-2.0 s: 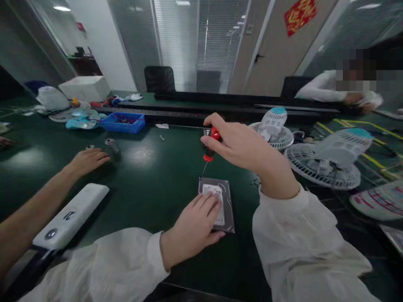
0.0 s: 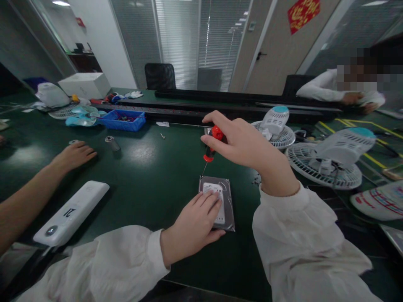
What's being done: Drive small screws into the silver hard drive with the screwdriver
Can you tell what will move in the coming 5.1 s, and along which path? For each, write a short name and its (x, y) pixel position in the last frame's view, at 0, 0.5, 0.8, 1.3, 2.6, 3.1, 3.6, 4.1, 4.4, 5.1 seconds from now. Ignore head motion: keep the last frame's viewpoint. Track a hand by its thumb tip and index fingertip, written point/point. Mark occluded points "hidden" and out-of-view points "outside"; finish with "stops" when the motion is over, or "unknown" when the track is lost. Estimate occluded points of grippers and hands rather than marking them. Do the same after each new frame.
red and black screwdriver: (211, 150) (212, 149) (210, 152) (207, 155) (263, 183) (272, 187) (273, 190) (272, 190) (271, 192) (269, 194)
right hand: (202, 139)/(202, 124) (205, 140)/(206, 126) (204, 144)/(201, 132) (197, 143)/(201, 144) (261, 187)/(270, 182) (269, 189)/(281, 184) (270, 193)/(282, 188) (270, 194)/(281, 190) (268, 197)/(278, 194) (265, 199)/(272, 197)

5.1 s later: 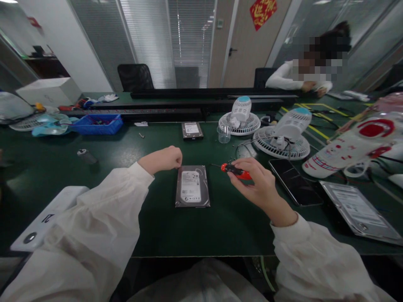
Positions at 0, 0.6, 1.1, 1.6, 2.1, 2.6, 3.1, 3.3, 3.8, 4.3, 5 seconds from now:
red and black screwdriver: (230, 168) (230, 168) (229, 169) (230, 168) (229, 168) (229, 168) (230, 168) (230, 167) (237, 162) (222, 130) (198, 132)
right hand: (229, 173)/(231, 169) (228, 174)/(231, 169) (227, 174)/(232, 170) (227, 174)/(233, 170) (229, 174)/(233, 170) (228, 174)/(231, 170) (229, 173)/(232, 170) (229, 174)/(232, 170) (237, 163)/(248, 154) (229, 124)/(232, 113) (195, 131)/(202, 115)

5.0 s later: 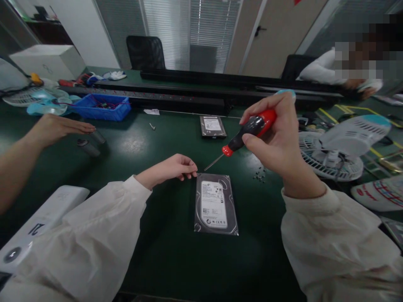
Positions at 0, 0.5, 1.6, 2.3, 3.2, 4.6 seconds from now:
red and black screwdriver: (239, 140) (227, 143) (226, 142) (222, 142) (212, 139) (207, 138)
left hand: (199, 170)/(196, 173) (197, 174)/(201, 175) (196, 175)/(202, 175) (196, 175)/(201, 175) (211, 160)/(209, 153) (188, 168)/(202, 169)
right hand: (234, 137)/(252, 116) (222, 141)/(234, 121) (226, 141)/(239, 121) (221, 141)/(235, 121) (202, 128)/(217, 122) (203, 120)/(192, 108)

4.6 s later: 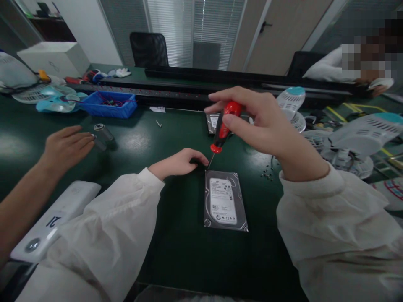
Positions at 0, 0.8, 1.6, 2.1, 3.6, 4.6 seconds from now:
right hand: (219, 117)/(206, 105) (216, 122)/(224, 121) (214, 121)/(218, 112) (221, 115)/(218, 115) (226, 115)/(221, 111) (209, 128)/(221, 121)

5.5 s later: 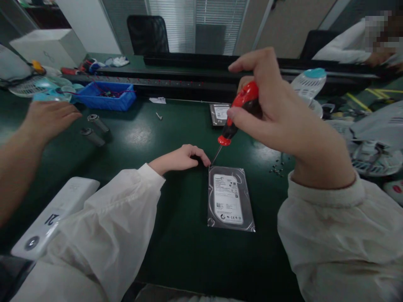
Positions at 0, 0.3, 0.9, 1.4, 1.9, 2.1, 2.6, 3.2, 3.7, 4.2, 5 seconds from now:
red and black screwdriver: (231, 126) (232, 129) (232, 130) (231, 129) (233, 132) (234, 132) (233, 128) (235, 129) (237, 130) (237, 129) (232, 134)
right hand: (227, 114)/(221, 77) (226, 108)/(229, 105) (238, 113)/(219, 99) (229, 108)/(220, 100) (227, 110)/(227, 109) (237, 114)/(227, 102) (241, 115)/(243, 104) (229, 102)/(233, 105) (234, 107)/(241, 105) (234, 107)/(248, 94) (223, 116)/(220, 104)

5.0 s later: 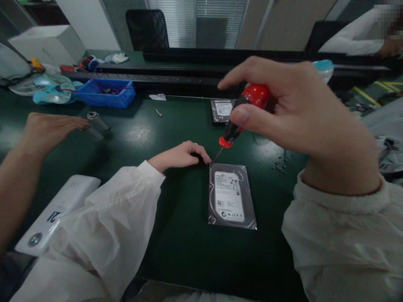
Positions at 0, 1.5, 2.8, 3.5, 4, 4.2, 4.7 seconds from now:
red and black screwdriver: (234, 129) (235, 127) (240, 132) (238, 125) (240, 125) (243, 128) (244, 131)
right hand: (224, 109)/(221, 98) (222, 98)/(240, 101) (243, 129)/(240, 105) (231, 100)/(239, 99) (231, 109)/(240, 92) (241, 122)/(241, 95) (245, 121)/(248, 117)

